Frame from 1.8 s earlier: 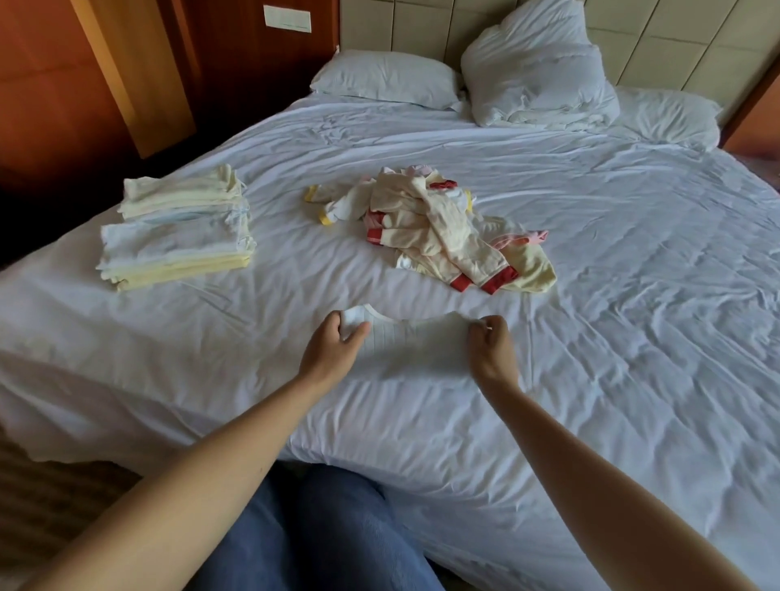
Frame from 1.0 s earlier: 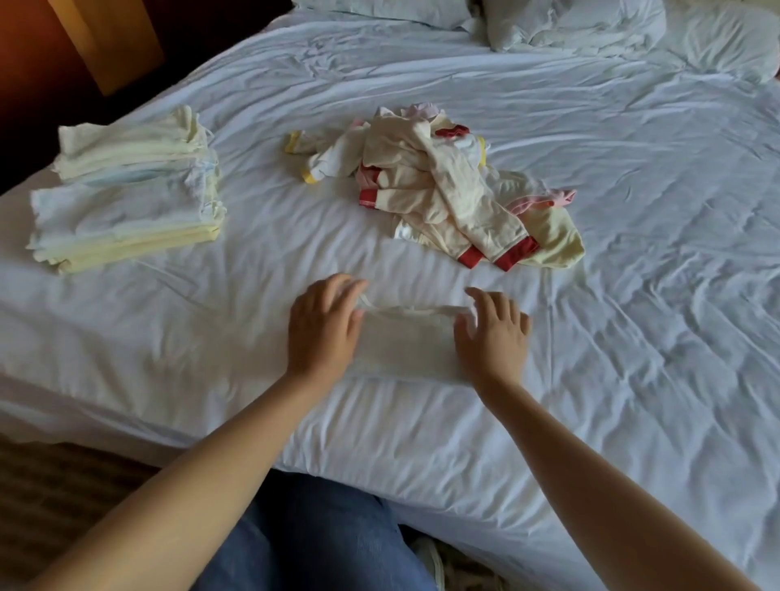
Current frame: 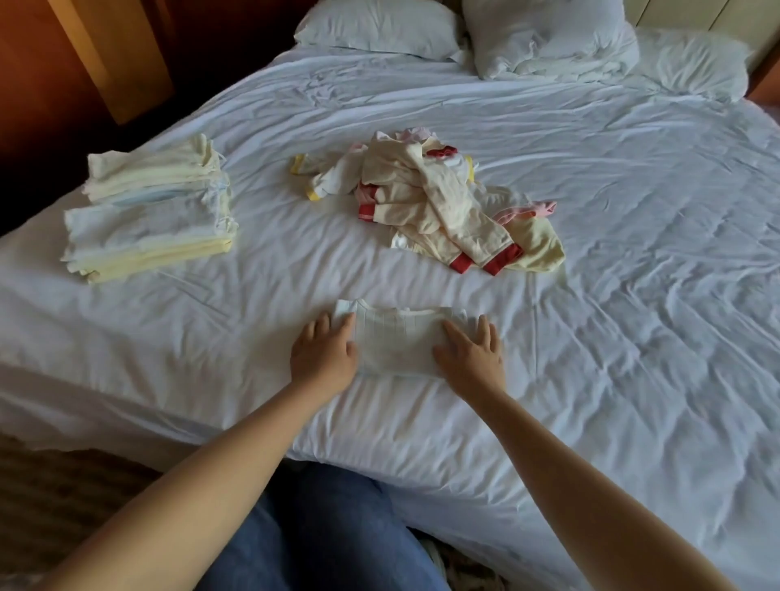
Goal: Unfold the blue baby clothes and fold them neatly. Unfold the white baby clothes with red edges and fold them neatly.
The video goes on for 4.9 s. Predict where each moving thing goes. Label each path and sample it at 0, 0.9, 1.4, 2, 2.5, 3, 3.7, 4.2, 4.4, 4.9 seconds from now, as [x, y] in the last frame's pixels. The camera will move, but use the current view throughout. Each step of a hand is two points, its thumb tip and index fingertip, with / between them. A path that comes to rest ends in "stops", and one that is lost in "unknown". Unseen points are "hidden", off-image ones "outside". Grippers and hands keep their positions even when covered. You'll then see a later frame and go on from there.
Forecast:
light blue baby garment: [400, 341] [311, 300] [153, 214] [161, 225] [152, 223] [142, 220] stops
white baby romper with red edges: [429, 200] [429, 200] [429, 200] [429, 200] [429, 200] [429, 200] [429, 200] [429, 200] [417, 208] [430, 243]
left hand: [350, 340]/[347, 305] [240, 305]/[254, 273] [66, 199]/[78, 189] [105, 225]/[101, 213] [127, 230]/[132, 221] [112, 253]/[108, 225] [330, 218]/[327, 182] [404, 215]/[406, 196] [406, 221]/[411, 204] [420, 238]/[411, 231]
right hand: [439, 346]/[442, 320] [363, 301]/[359, 268] [207, 209]/[202, 176] [205, 220]/[200, 201] [165, 222]/[163, 206] [165, 243]/[164, 207] [385, 227]/[385, 184] [434, 204]/[447, 176] [434, 194]/[443, 169] [461, 224]/[449, 229]

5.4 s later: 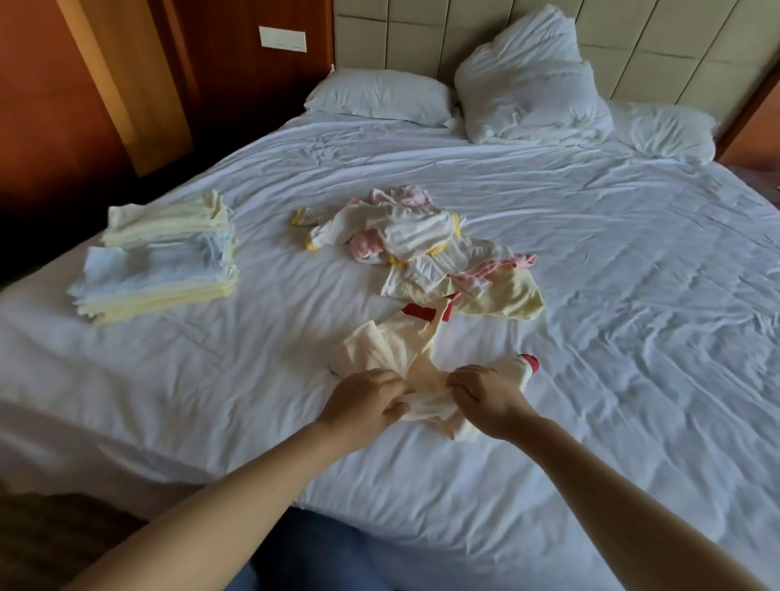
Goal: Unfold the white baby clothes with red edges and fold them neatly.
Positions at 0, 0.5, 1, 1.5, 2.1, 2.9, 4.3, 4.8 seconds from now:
white baby romper with red edges: [420, 372] [430, 366] [432, 367] [432, 379] [427, 295] [431, 268] [329, 237] [328, 343]
left hand: [407, 402]/[401, 396] [325, 374]/[325, 345] [325, 362]/[346, 357] [365, 324]/[385, 294] [426, 157]/[416, 206] [328, 215]/[295, 228] [233, 224]/[241, 219] [259, 426]/[266, 410]
right hand: [453, 384]/[452, 396] [342, 355]/[331, 343] [353, 360]/[353, 357] [393, 320]/[388, 309] [473, 140]/[477, 124] [548, 110]/[538, 121] [400, 228]/[399, 215] [409, 415]/[407, 404]

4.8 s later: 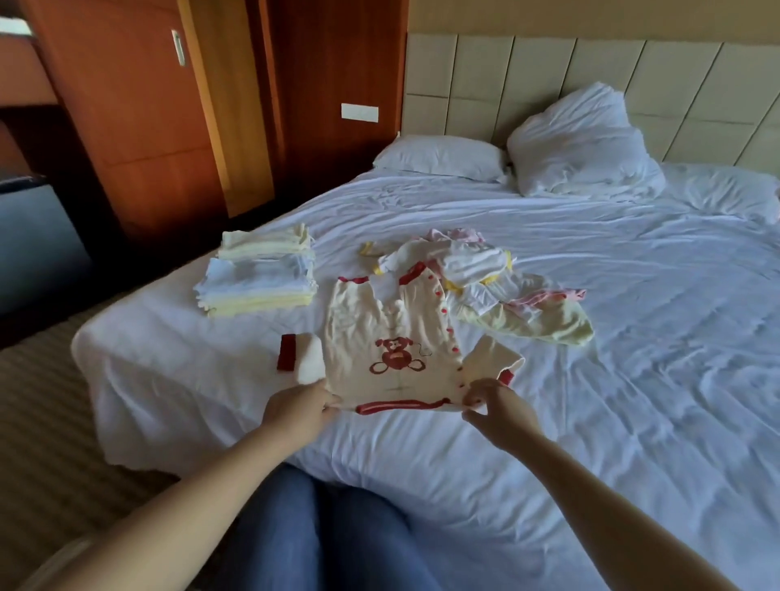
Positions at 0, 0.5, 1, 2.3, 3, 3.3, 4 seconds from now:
white baby romper with red edges: [392, 347] [396, 363] [401, 361] [405, 361] [402, 363] [403, 359] [393, 354]
left hand: [335, 403]/[339, 394] [341, 427]/[329, 431] [482, 444]/[483, 420] [472, 402]/[467, 374] [474, 408]/[465, 375] [469, 393]/[468, 391] [387, 379]/[391, 358]
right hand: [464, 411]/[462, 401] [468, 438]/[454, 430] [523, 406]/[513, 363] [557, 396]/[568, 380] [551, 397]/[550, 384] [519, 353]/[514, 341] [452, 394]/[442, 377]

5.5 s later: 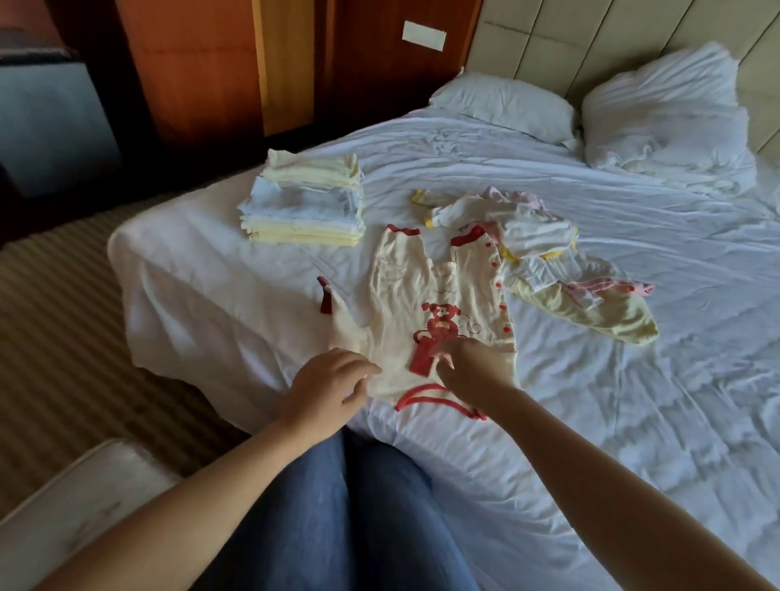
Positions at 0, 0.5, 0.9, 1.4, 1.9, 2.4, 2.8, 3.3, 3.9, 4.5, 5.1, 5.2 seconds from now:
white baby romper with red edges: [439, 320] [434, 314] [429, 314] [429, 326] [442, 320] [446, 322] [444, 322] [445, 323] [445, 324] [443, 368] stops
left hand: [363, 378]/[377, 371] [330, 373]/[350, 358] [333, 371]/[349, 357] [361, 330]/[348, 312] [407, 348]/[413, 341] [437, 377]/[436, 369] [421, 372]/[409, 331] [388, 412]/[406, 359] [387, 363]/[380, 374] [386, 418]/[379, 423] [400, 316]/[385, 321] [397, 295]/[385, 297]
right hand: [444, 359]/[428, 355] [312, 307]/[344, 286] [316, 293]/[325, 302] [367, 282]/[351, 266] [469, 308]/[459, 303] [500, 370]/[482, 371] [469, 380]/[473, 348] [472, 425]/[473, 373] [516, 392]/[478, 374] [522, 439]/[481, 426] [460, 329]/[446, 324] [448, 306]/[435, 302]

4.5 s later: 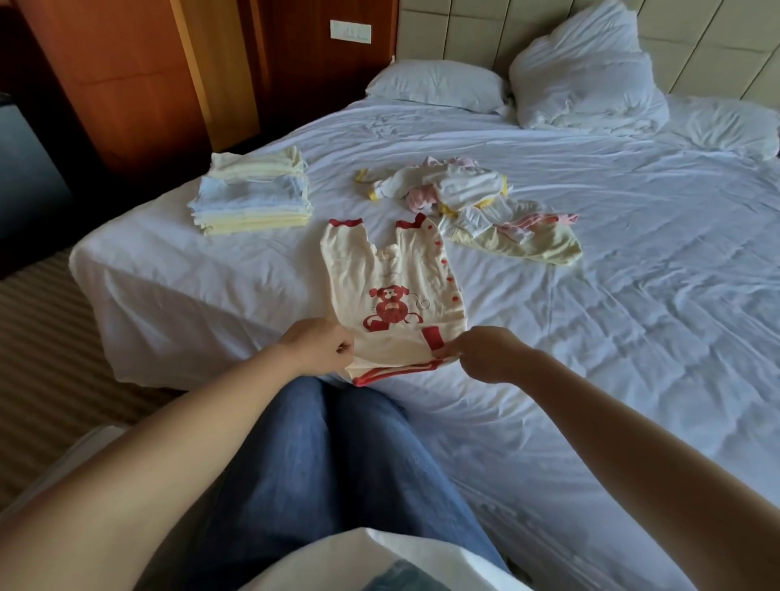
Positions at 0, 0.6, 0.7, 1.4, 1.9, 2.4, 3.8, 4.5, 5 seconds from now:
white baby romper with red edges: [392, 306] [391, 307] [391, 307] [401, 324] [391, 306] [393, 315] [392, 322] [391, 321] [398, 314]
left hand: [346, 352]/[341, 359] [347, 268]/[335, 275] [343, 252]/[333, 256] [323, 230]/[316, 236] [316, 209]/[313, 211] [327, 267]/[325, 268] [388, 239]/[376, 244] [403, 227]/[396, 230] [407, 250]/[405, 247]
right hand: [464, 347]/[430, 345] [400, 269]/[390, 269] [389, 254]/[379, 254] [360, 226]/[363, 227] [359, 198]/[359, 195] [377, 268]/[373, 264] [419, 241]/[411, 238] [434, 215]/[427, 206] [454, 246]/[445, 242]

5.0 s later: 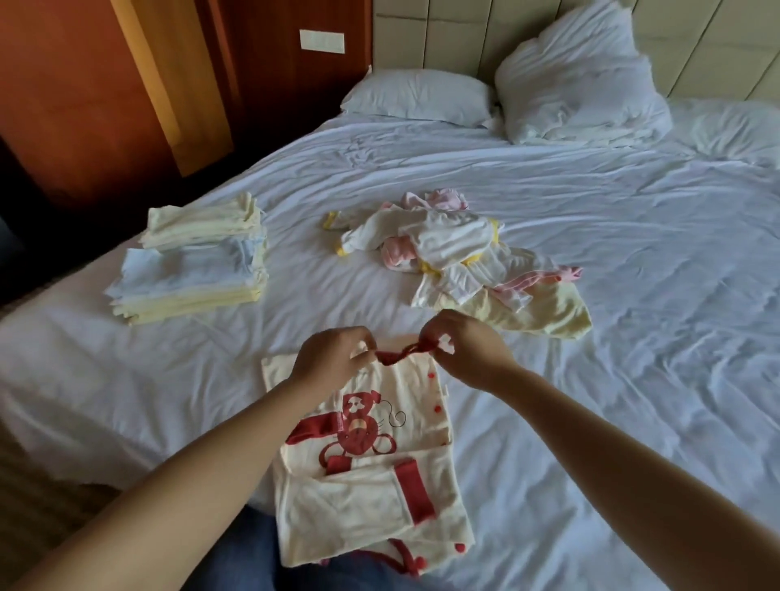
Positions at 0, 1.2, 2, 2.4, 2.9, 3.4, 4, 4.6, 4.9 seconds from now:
white baby romper with red edges: [363, 448] [366, 451] [360, 450] [357, 458] [350, 452] [345, 439] [348, 380] [355, 382] [354, 388]
left hand: [374, 351]/[372, 346] [367, 386]/[360, 343] [337, 565]/[354, 504] [328, 589]/[356, 500] [297, 539]/[320, 494] [274, 420]/[274, 418] [282, 344]/[277, 348] [333, 377]/[328, 356] [328, 392]/[316, 358]
right hand: [433, 347]/[422, 343] [371, 376]/[373, 343] [391, 568]/[383, 519] [404, 544]/[390, 516] [411, 483]/[410, 503] [410, 414]/[419, 411] [390, 329]/[389, 335] [376, 369]/[379, 343] [379, 385]/[384, 350]

